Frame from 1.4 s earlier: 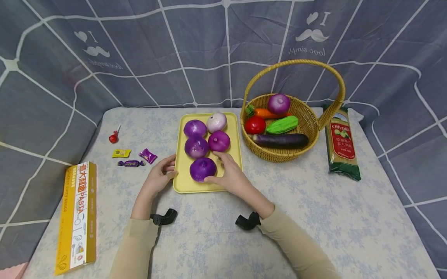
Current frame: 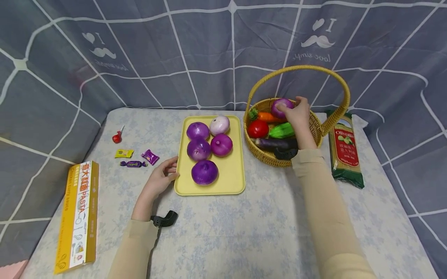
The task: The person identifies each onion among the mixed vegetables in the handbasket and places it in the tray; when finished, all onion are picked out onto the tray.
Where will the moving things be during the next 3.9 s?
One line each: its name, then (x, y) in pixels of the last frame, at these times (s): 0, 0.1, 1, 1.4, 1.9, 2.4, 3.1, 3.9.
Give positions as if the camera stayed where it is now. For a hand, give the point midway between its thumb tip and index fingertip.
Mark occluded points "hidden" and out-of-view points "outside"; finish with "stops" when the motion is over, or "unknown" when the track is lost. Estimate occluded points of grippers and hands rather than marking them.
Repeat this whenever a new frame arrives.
light purple onion: (281, 108) (282, 108) (283, 108) (286, 107) (284, 121) (260, 144) (234, 166) (227, 167)
right hand: (286, 101) (285, 103) (286, 107) (288, 105) (287, 121) (261, 143) (233, 166) (226, 168)

